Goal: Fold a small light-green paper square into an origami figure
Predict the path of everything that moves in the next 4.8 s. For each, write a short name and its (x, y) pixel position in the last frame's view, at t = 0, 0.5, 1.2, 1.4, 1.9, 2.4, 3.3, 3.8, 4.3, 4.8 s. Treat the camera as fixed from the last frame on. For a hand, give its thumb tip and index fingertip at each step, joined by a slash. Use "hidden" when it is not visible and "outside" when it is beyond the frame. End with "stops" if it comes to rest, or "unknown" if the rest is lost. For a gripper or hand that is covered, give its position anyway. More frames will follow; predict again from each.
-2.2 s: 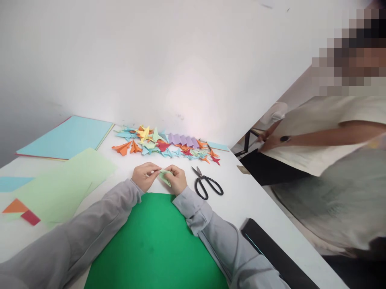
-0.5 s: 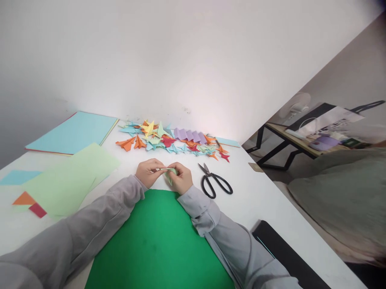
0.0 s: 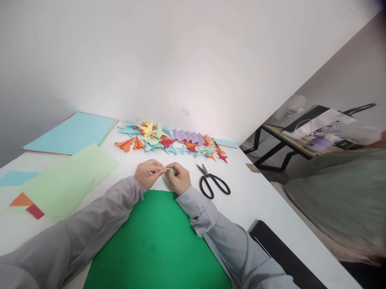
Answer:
small light-green folded origami paper: (168, 172) (168, 171) (164, 175) (162, 177) (161, 170) (162, 171) (162, 178) (161, 176) (161, 171) (160, 175)
left hand: (166, 170)/(167, 170) (167, 171)/(167, 163) (165, 169)/(166, 169) (164, 169)/(165, 170) (167, 173)/(162, 164) (166, 174)/(162, 165) (167, 180)/(165, 172) (166, 176)/(163, 170) (166, 169)/(163, 168) (166, 172)/(165, 169)
right hand: (168, 170)/(165, 170) (167, 170)/(165, 169) (167, 171)/(163, 170) (164, 171)/(162, 171) (164, 168)/(164, 167) (163, 170)/(166, 173) (169, 163)/(168, 175) (164, 165)/(166, 171) (162, 170)/(167, 174) (161, 173)/(165, 165)

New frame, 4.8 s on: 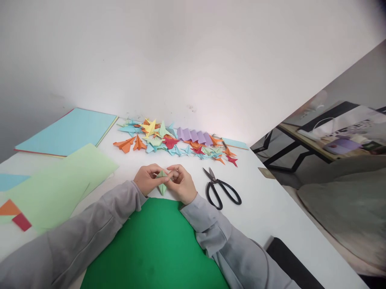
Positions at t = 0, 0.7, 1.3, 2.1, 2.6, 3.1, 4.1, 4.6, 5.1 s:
small light-green folded origami paper: (162, 181) (162, 185) (161, 185) (160, 186) (163, 182) (167, 173) (163, 177) (167, 172) (171, 177)
left hand: (169, 178)/(168, 174) (164, 165)/(164, 181) (161, 164)/(163, 174) (161, 164)/(160, 176) (165, 170)/(162, 174) (166, 173)/(164, 166) (169, 176)/(164, 176) (169, 172)/(162, 175) (173, 182)/(170, 186)
right hand: (163, 179)/(168, 170) (164, 186)/(165, 172) (163, 186)/(164, 173) (161, 187)/(161, 182) (163, 183)/(165, 178) (169, 173)/(170, 169) (165, 177)/(164, 171) (168, 172)/(170, 174) (168, 174)/(169, 177)

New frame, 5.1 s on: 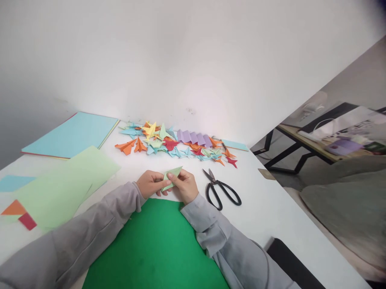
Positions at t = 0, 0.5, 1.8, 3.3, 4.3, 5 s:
small light-green folded origami paper: (171, 177) (172, 176) (171, 179) (170, 181) (165, 177) (164, 179)
left hand: (173, 182)/(170, 187) (174, 189)/(169, 189) (174, 186)/(171, 193) (167, 173)/(165, 166) (163, 170)/(162, 171) (166, 174)/(163, 171)

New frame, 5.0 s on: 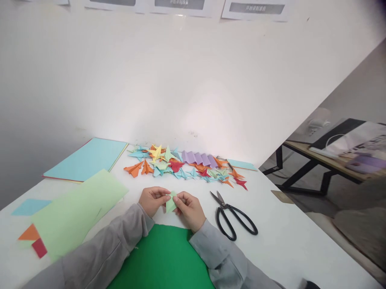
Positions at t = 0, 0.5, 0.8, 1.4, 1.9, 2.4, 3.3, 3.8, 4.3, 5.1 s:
small light-green folded origami paper: (171, 202) (172, 202) (172, 204) (173, 207) (174, 206) (176, 206) (180, 205) (178, 204) (177, 202) (180, 209)
left hand: (173, 197)/(170, 193) (175, 203)/(171, 194) (175, 198)/(171, 196) (175, 199)/(171, 198) (176, 204)/(175, 197) (178, 207)/(176, 190) (180, 215)/(179, 195) (179, 213)/(179, 195) (176, 206)/(176, 190) (180, 208)/(178, 197)
right hand: (173, 196)/(174, 201) (172, 198)/(174, 203) (174, 196)/(175, 204) (173, 198)/(177, 208) (174, 196)/(179, 208) (174, 196)/(182, 209) (172, 199)/(174, 209) (171, 201)/(171, 217) (172, 201)/(173, 211) (175, 196)/(179, 204)

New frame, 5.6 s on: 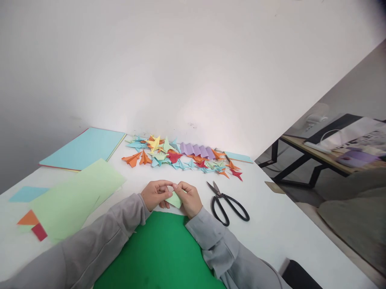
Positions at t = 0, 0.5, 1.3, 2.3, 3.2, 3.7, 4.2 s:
small light-green folded origami paper: (175, 198) (176, 193) (176, 192) (176, 191) stops
left hand: (176, 194)/(175, 186) (175, 189)/(170, 195) (178, 194)/(171, 198) (175, 190)/(167, 196) (173, 183)/(168, 192) (175, 188)/(169, 197) (173, 185)/(167, 194)

